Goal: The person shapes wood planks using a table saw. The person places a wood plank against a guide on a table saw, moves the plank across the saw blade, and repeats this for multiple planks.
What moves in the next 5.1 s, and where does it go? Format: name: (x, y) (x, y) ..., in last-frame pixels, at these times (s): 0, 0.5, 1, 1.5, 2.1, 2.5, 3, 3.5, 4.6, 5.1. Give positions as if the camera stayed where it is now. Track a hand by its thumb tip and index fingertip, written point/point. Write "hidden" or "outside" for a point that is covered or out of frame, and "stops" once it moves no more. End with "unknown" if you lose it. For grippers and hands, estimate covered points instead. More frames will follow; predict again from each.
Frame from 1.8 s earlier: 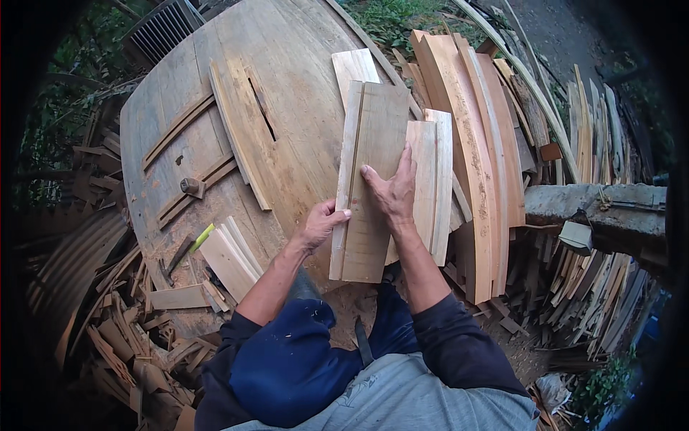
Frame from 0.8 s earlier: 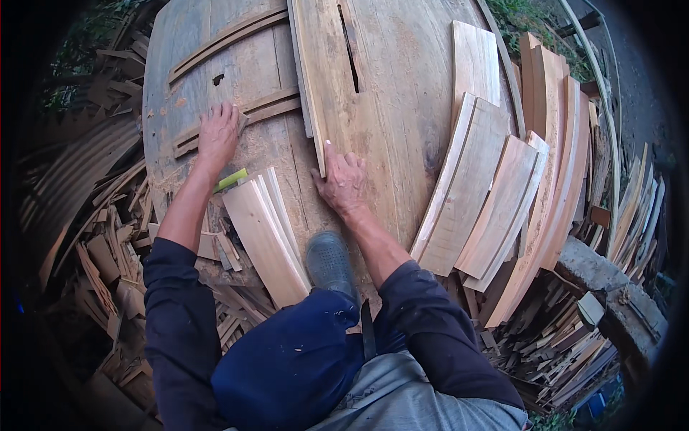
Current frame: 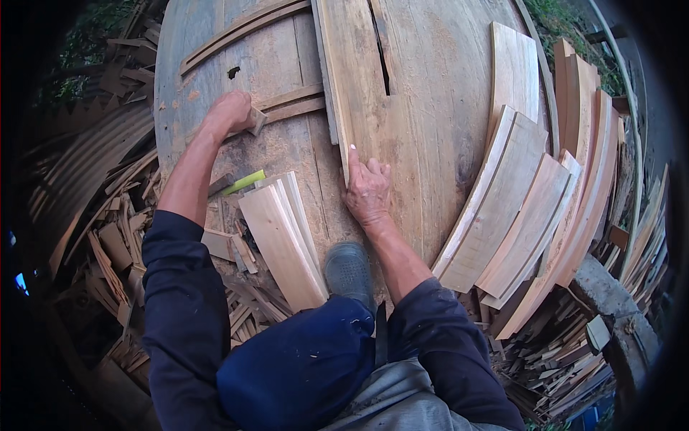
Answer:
light wooden plank with a grooved edge: (496, 199) (496, 199) (496, 199) (496, 199) (496, 199) (496, 199) (496, 199) (496, 199) (415, 191) (384, 167)
left hand: (245, 116)/(237, 116) (247, 100)/(236, 119) (245, 100)/(238, 115) (254, 97)/(233, 120) (254, 99)/(232, 120) (253, 114)/(233, 125) (250, 103)/(241, 117) (245, 111)/(238, 106) (356, 234)/(349, 203) (387, 246)/(387, 214)
right hand: (350, 175)/(351, 147) (352, 177)/(353, 146) (352, 177)/(353, 145) (352, 177)/(352, 145) (351, 177)/(352, 145) (353, 176)/(354, 144) (355, 176)/(355, 145) (408, 207)/(446, 171) (435, 202)/(446, 172) (414, 179)/(412, 156)

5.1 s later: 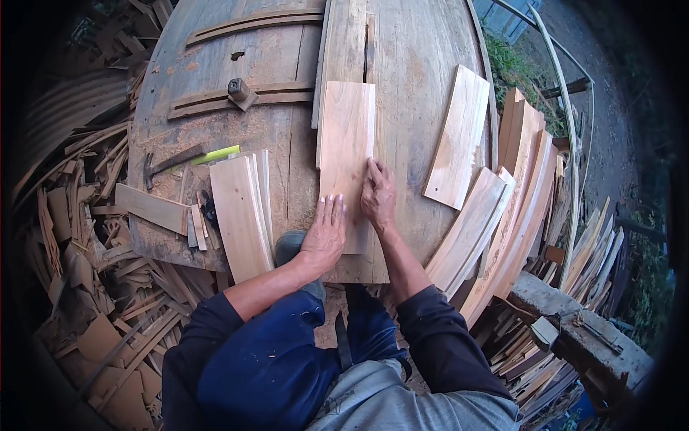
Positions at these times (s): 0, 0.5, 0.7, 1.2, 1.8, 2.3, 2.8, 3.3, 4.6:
light wooden plank with a grooved edge: (347, 164) (344, 139) (344, 131) (350, 97) (349, 67) (354, 65) (357, 56) (356, 48) (351, 25)
left hand: (339, 237)/(343, 206) (336, 213)/(340, 177) (334, 217)/(338, 168) (332, 179)/(339, 128) (332, 120)/(342, 76) (336, 95)/(340, 58) (337, 83)/(342, 50) (337, 76)/(341, 43) (336, 60)/(346, 26)
right hand: (370, 179)/(372, 159) (373, 143)/(371, 127) (372, 137)/(370, 120) (400, 153)/(400, 131) (400, 163)/(401, 138) (401, 166)/(400, 145) (403, 169)/(402, 149) stops

